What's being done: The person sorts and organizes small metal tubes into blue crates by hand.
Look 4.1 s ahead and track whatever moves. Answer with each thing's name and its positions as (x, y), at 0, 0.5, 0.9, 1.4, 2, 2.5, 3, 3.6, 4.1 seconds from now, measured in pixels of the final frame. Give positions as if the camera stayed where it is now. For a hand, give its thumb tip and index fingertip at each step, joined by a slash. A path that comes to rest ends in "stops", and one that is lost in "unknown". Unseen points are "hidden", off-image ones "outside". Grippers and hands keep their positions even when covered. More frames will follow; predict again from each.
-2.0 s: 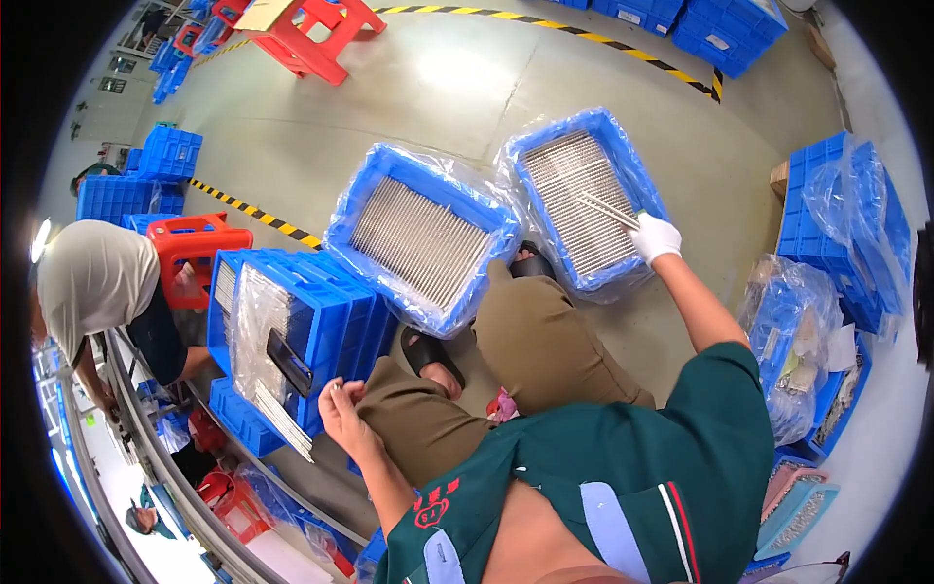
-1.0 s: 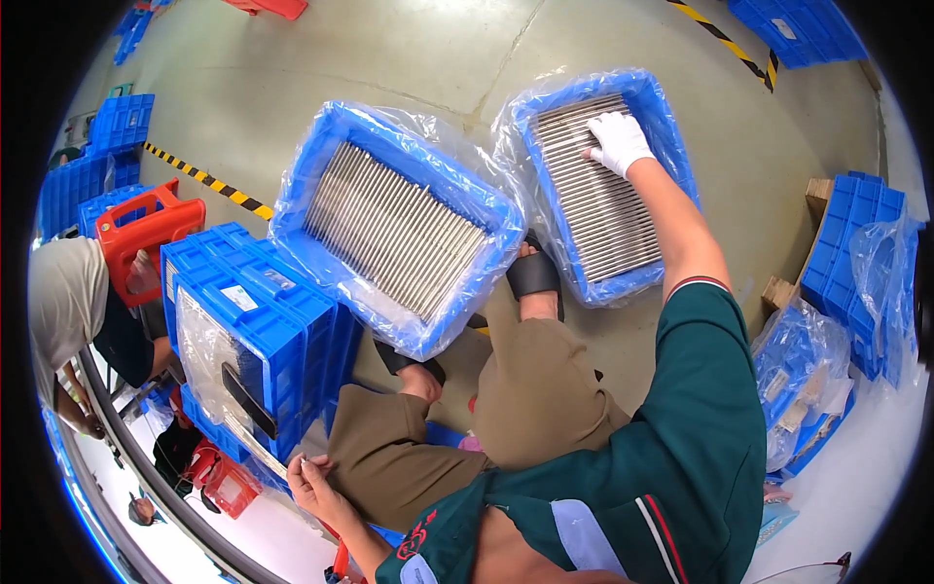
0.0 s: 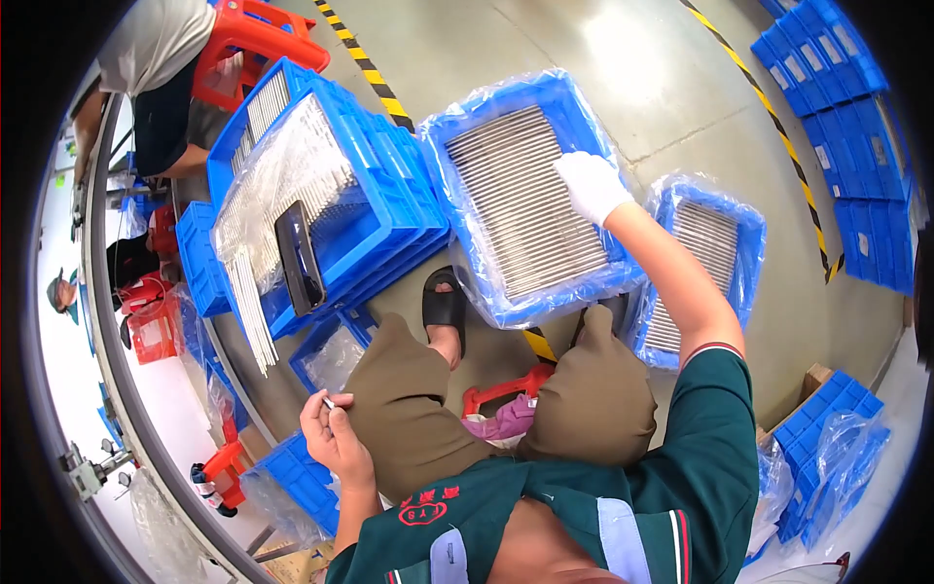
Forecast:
small metal ring gauge: (328, 403) (323, 415) (318, 417) (320, 414) (329, 397) (380, 449) (389, 473) (435, 474) (370, 470)
bunch of metal tubes: hidden hidden (503, 141) (503, 153) (536, 293) (481, 436) (468, 455) (459, 445) (478, 448)
left hand: (333, 408)/(322, 392) (327, 420)/(315, 402) (321, 425)/(313, 405) (323, 423)/(313, 402) (330, 406)/(330, 386) (355, 449)/(391, 442) (384, 483)/(397, 459) (430, 484)/(433, 461) (368, 484)/(377, 454)
right hand: (569, 175)/(562, 168) (533, 128)/(525, 123) (523, 124)/(524, 126) (527, 156)/(532, 153) (577, 340)/(584, 335) (531, 475)/(543, 459) (517, 487)/(529, 476) (504, 472)/(520, 464) (525, 475)/(538, 467)

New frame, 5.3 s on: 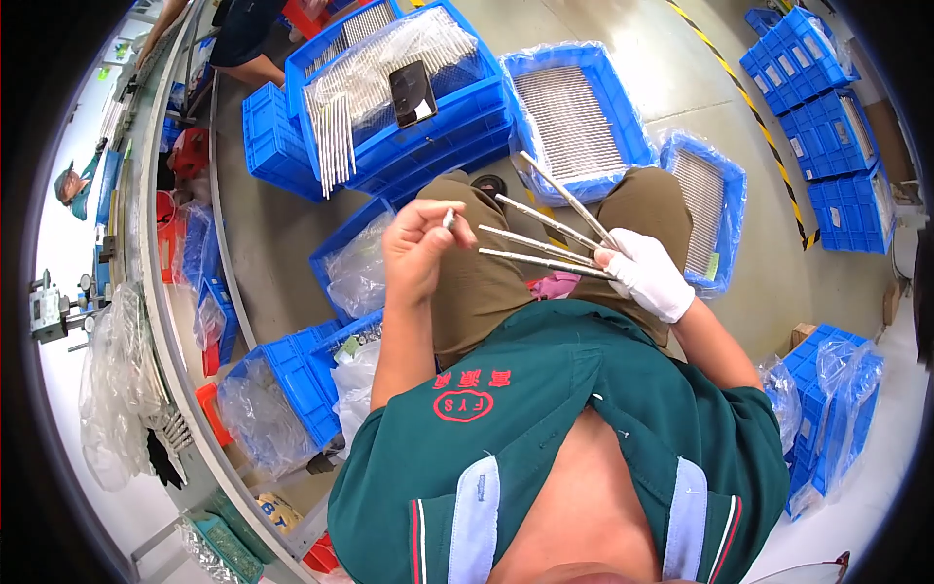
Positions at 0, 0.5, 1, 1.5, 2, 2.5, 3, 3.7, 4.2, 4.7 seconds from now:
small metal ring gauge: (448, 218) (499, 223) (527, 239) (478, 196) (525, 231) (466, 160) hidden hidden (455, 159) (489, 189)
bunch of metal tubes: (555, 241) (544, 252) (526, 255) (537, 270) (536, 275) (579, 190) (597, 159) (546, 234) (559, 204) (572, 193)
left hand: (462, 232)/(469, 208) (498, 236)/(503, 209) (525, 256)/(530, 227) (476, 204)/(492, 193) (519, 241)/(530, 221) (451, 161)/(477, 160) (534, 174)/(570, 176) (514, 154)/(515, 150) (439, 153)/(463, 153) (473, 183)/(500, 181)
right hand: (596, 253)/(603, 266) (587, 265)/(594, 278) (573, 267)/(585, 279) (577, 282)/(588, 295) (575, 283)/(585, 298) (605, 236)/(596, 256) (585, 144)/(585, 132) (577, 256)/(573, 288) (582, 233)/(590, 240) (606, 227)/(612, 226)

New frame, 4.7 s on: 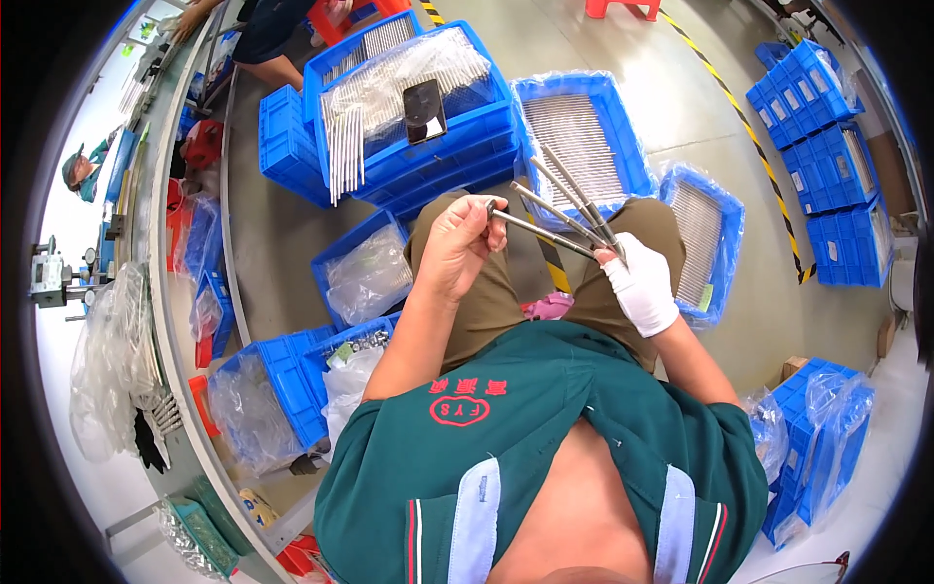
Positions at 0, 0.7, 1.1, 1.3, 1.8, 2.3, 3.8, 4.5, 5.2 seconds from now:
small metal ring gauge: (490, 210) (474, 212) (485, 209) (486, 210) (528, 242) (482, 212) (485, 195) (618, 172) (403, 183)
bunch of metal tubes: (569, 219) (571, 214) (559, 237) (558, 239) (533, 234) (542, 269) (549, 291) (627, 244) (689, 209)
left hand: (475, 203)/(501, 203) (480, 221)/(486, 204) (478, 210)/(495, 200) (478, 214)/(493, 201) (524, 255)/(530, 231) (477, 216)/(492, 202) (483, 205)/(500, 193) (608, 161)/(617, 162) (402, 178)/(402, 184)
right hand: (600, 254)/(605, 253) (597, 250)/(604, 252) (591, 267)/(603, 274) (592, 268)/(604, 274) (570, 271)/(578, 279) (579, 290)/(582, 305) (581, 310)/(584, 324) (655, 263)/(670, 264) (698, 224)/(704, 226)

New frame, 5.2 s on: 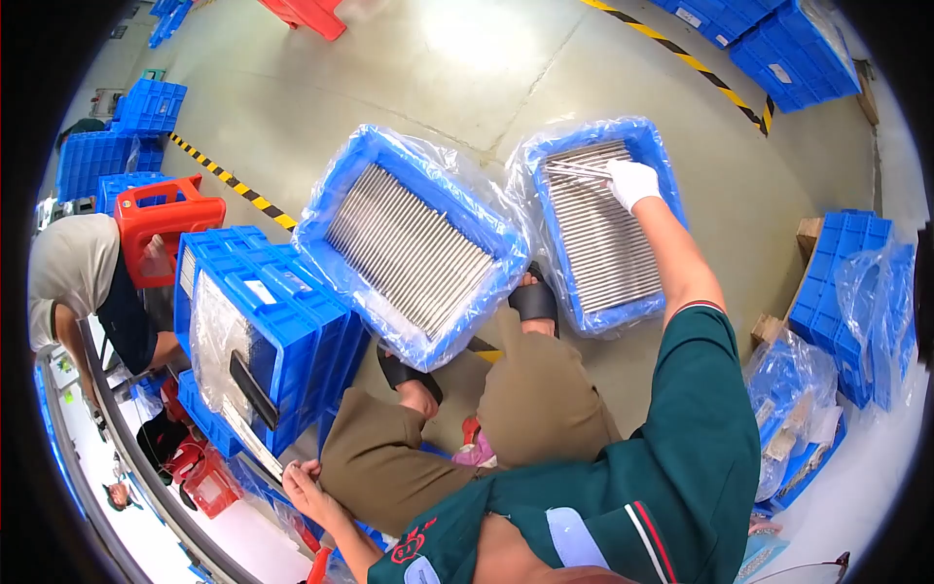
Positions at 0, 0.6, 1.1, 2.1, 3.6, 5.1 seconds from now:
small metal ring gauge: (296, 466) (291, 468) (290, 472) (292, 474) (311, 492) (309, 484)
left hand: (291, 470)/(297, 461) (287, 472)/(295, 468) (288, 475)/(297, 471) (289, 479)/(297, 475) (311, 494)/(308, 485) (309, 489)/(307, 479)
right hand: (607, 182)/(615, 177) (588, 165)/(593, 157) (576, 159)/(580, 154) (592, 165)/(591, 165) (400, 197)/(405, 196) (406, 231)/(426, 224)

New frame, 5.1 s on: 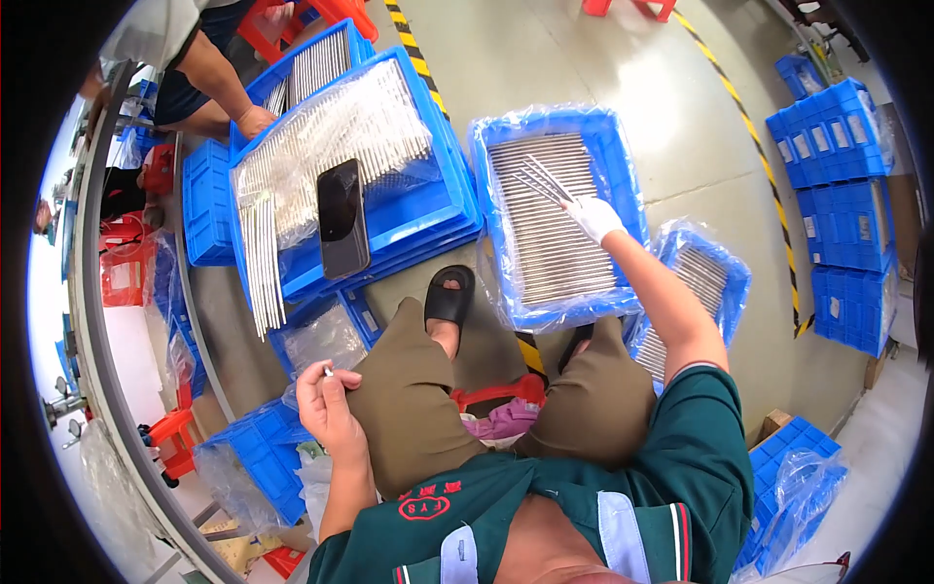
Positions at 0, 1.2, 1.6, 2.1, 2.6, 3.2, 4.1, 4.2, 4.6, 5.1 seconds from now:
small metal ring gauge: (328, 372) (444, 434) (429, 447) (437, 450) (373, 446) (428, 461) (369, 458) (395, 464) (403, 471) (437, 473)
bunch of metal tubes: (550, 185) (534, 429) (525, 424) (511, 434) (525, 422) (502, 453) (501, 456) (491, 461) (490, 466) (485, 478)
left hand: (327, 378)/(326, 364) (424, 438)/(454, 419) (416, 463)/(443, 426) (429, 462)/(438, 430) (383, 462)/(395, 429) (418, 474)/(437, 445) (372, 479)/(386, 439) (380, 483)/(402, 441) (390, 492)/(413, 450) (442, 493)/(447, 466)
right hand: (558, 206)/(570, 213) (571, 470)/(581, 460) (557, 468)/(564, 457) (546, 472)/(555, 464) (551, 464)/(561, 454) (538, 483)/(545, 485) (540, 484)/(548, 486) (535, 488)/(544, 489) (531, 493)/(544, 496) (525, 501)/(541, 502)

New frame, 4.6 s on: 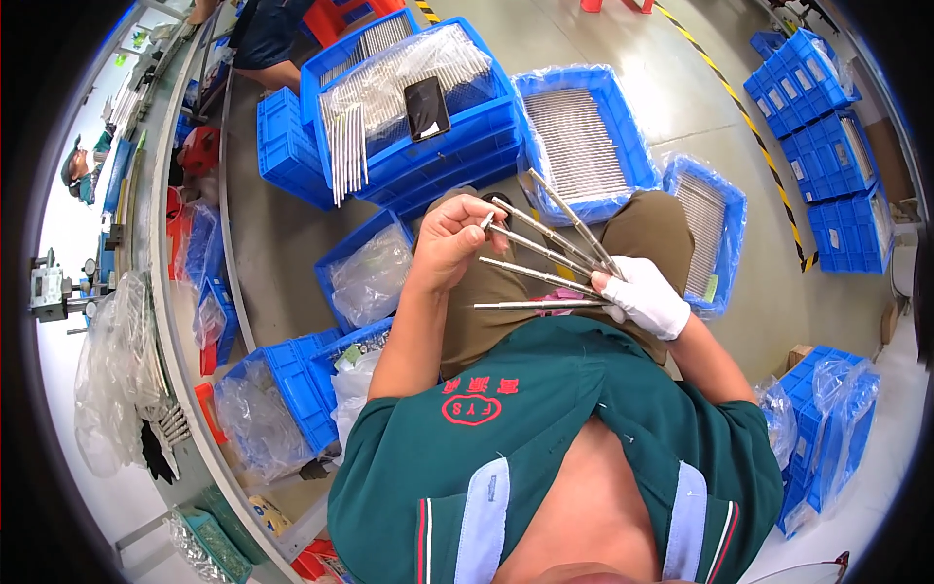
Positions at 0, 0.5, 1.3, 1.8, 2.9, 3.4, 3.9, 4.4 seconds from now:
small metal ring gauge: (487, 220) (513, 241) (477, 226) (530, 255) (510, 220) (505, 209) (521, 189) hidden
bunch of metal tubes: (555, 255) (552, 263) (545, 283) (534, 287) (532, 291) (535, 284) (639, 130) (600, 216)
left hand: (477, 228)/(494, 213) (517, 264)/(521, 236) (470, 237)/(486, 219) (517, 264)/(529, 240) (504, 230)/(519, 210) (495, 213)/(510, 200) (500, 180)/(533, 183) (533, 201)/(544, 221)
right hand: (594, 275)/(606, 295) (591, 276)/(604, 296) (585, 294)/(596, 310) (579, 293)/(586, 311) (573, 305)/(580, 322) (574, 294)/(582, 309) (590, 211)/(589, 213) (672, 147)/(657, 156)

